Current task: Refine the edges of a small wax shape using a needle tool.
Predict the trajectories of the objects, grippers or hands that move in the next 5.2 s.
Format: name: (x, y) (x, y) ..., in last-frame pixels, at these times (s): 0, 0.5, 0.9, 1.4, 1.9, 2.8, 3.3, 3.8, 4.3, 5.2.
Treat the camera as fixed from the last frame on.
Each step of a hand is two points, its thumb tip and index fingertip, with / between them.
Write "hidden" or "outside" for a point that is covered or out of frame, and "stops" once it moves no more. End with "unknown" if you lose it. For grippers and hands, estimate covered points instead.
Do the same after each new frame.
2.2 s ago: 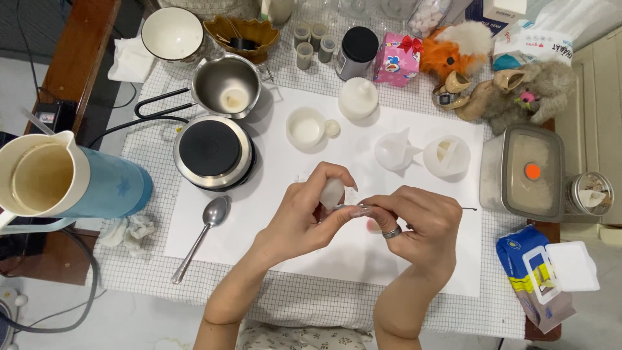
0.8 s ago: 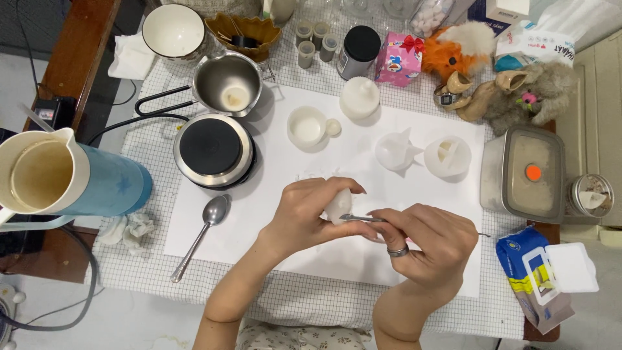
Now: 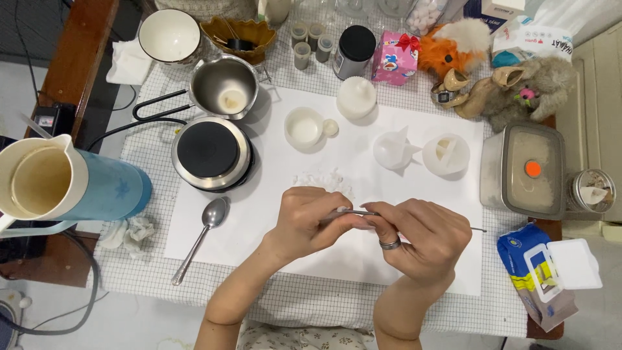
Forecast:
small white wax shape: (335, 211) (336, 197) (334, 198) (334, 191) (333, 194) (324, 197) (316, 199) (319, 199) (316, 206) (320, 196)
left hand: (364, 219)/(344, 221) (358, 208)/(352, 194) (357, 200)/(341, 204) (354, 198)/(359, 166) (357, 208)/(359, 180) (354, 203)/(351, 191) (348, 206)/(346, 184) (351, 212)/(350, 187) (351, 200)/(348, 198) (355, 215)/(342, 182)
right hand: (370, 209)/(370, 210) (364, 204)/(365, 205) (366, 199)/(367, 202) (365, 202)/(360, 200) (370, 205)/(367, 209) (364, 203)/(364, 200) (376, 208)/(371, 206) (379, 209)/(366, 209) (370, 202)/(363, 214) (378, 215)/(368, 221)

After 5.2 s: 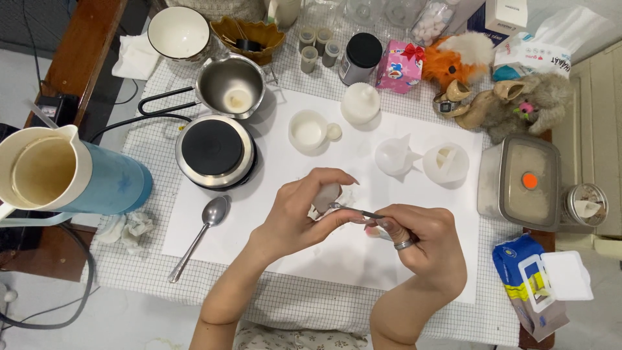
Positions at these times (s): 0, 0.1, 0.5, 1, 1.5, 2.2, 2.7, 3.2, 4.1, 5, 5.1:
small white wax shape: (327, 196) (331, 197) (329, 201) (321, 205) (315, 191) (323, 196) (321, 185) (326, 189) (326, 206) (331, 191) (331, 195)
thin metal needle tool: (373, 216) (373, 216) (373, 215) (371, 209) (366, 209) (367, 205) (367, 202) (366, 201) (369, 209) stops
left hand: (361, 217)/(349, 183) (357, 216)/(349, 183) (358, 217)/(348, 193) (356, 204)/(345, 198) (348, 210)/(332, 182) (348, 202)/(346, 186) (339, 201)/(340, 177) (349, 207)/(345, 181) (361, 209)/(351, 201) (355, 210)/(358, 168) (358, 210)/(360, 179)
right hand: (383, 218)/(372, 223) (382, 218)/(370, 225) (383, 216)/(375, 218) (374, 209)/(370, 217) (368, 209)/(365, 217) (375, 202)/(372, 207) (375, 201)/(369, 201) (372, 202)/(367, 201) (373, 207)/(372, 208) (369, 207)/(368, 209) (369, 208)/(367, 212)

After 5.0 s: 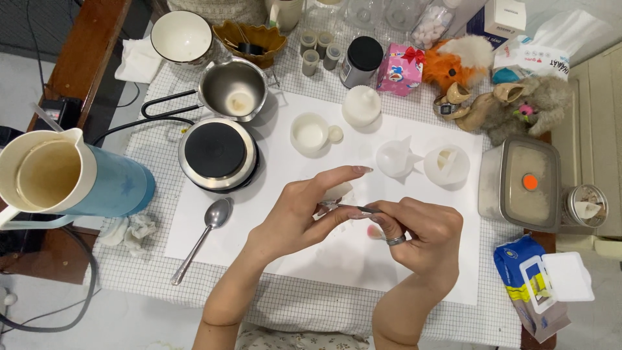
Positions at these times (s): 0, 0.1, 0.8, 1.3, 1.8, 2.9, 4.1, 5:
left hand: (360, 213)/(362, 171) (362, 213)/(365, 182) (364, 211)/(357, 199) (362, 206)/(347, 194) (361, 207)/(358, 198) (365, 210)/(351, 201) stops

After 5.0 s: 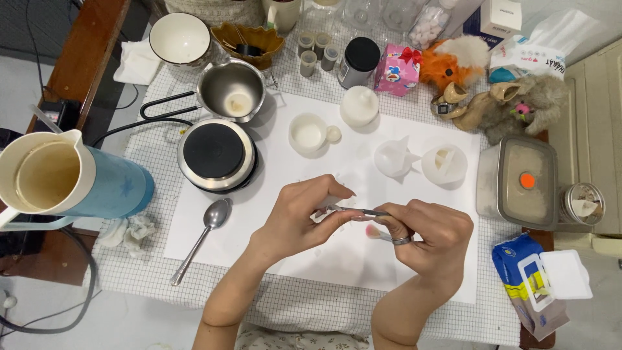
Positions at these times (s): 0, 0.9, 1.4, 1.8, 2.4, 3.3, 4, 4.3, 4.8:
small white wax shape: (328, 203) (328, 190) (333, 201) (327, 203) (327, 196) (331, 206) (336, 198) (328, 204) (329, 190)
left hand: (357, 212)/(349, 198) (364, 209)/(347, 179) (361, 208)/(352, 195) (358, 212)/(348, 203) (363, 223)/(347, 191) (361, 212)/(351, 206) (357, 208)/(352, 191) (357, 207)/(351, 200) (355, 204)/(345, 182)

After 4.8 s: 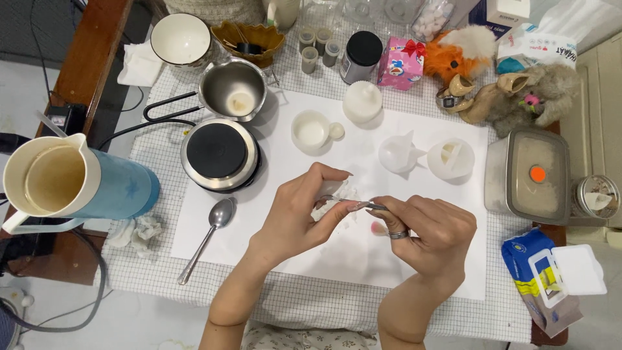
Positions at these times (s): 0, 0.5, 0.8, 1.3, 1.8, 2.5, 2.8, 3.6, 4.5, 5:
small white wax shape: (329, 189) (331, 192) (327, 192) (321, 197) (314, 195) (314, 203) (313, 196) (330, 194) (327, 175) (323, 157)
thin metal needle tool: (374, 205) (375, 202) (373, 202) (373, 201) (367, 198) (367, 207) (369, 200) (362, 203) (382, 188) (371, 179)
left hand: (357, 202)/(346, 180) (357, 202)/(346, 185) (353, 199)/(343, 185) (353, 197)/(340, 187) (348, 200)/(341, 189) (345, 199)/(335, 190) (343, 192)/(338, 191) (341, 189)/(339, 205) (337, 175)/(351, 166) (336, 166)/(339, 133)
right hand: (374, 204)/(376, 206) (375, 196)/(379, 199) (371, 196)/(375, 199) (373, 198)/(376, 197) (371, 193)/(373, 187) (374, 203)/(373, 198) (381, 198)/(381, 194) (365, 208)/(361, 192) (386, 193)/(385, 186) (375, 187)/(377, 180)

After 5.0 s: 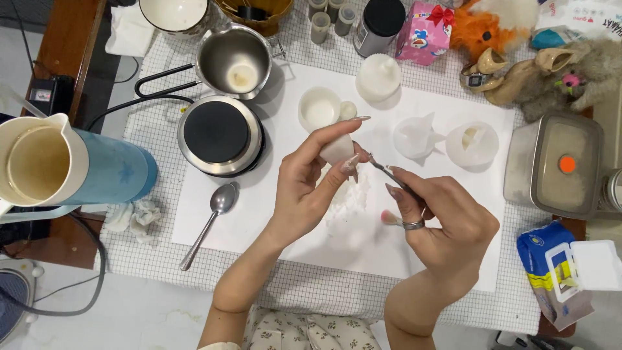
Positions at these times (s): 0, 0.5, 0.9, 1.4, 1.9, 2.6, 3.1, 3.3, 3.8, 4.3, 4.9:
small white wax shape: (337, 150) (342, 150) (357, 163) (362, 164) (368, 177) (355, 173) (357, 180) (352, 184) (349, 171) (349, 178) (350, 170)
thin metal needle tool: (391, 175) (388, 178) (388, 185) (388, 185) (396, 193) (393, 188) (393, 189) (393, 189) (387, 191) stops
left hand: (352, 161)/(357, 123) (357, 162)/(365, 122) (376, 182)/(377, 141) (375, 181)/(386, 150) (383, 187)/(391, 165) (378, 182)/(370, 169) (376, 182)/(382, 173) (380, 181)/(377, 183) (375, 183)/(369, 161) (375, 184)/(359, 181) (375, 182)/(374, 146)
right hand: (394, 184)/(397, 176) (394, 182)/(395, 172) (397, 185)/(392, 179) (401, 185)/(393, 178) (395, 188)/(396, 192) (395, 183)/(392, 189) (391, 184)/(391, 188) (394, 183)/(391, 187) (387, 186)/(386, 191) (391, 185)/(390, 188) (385, 183)/(385, 188)

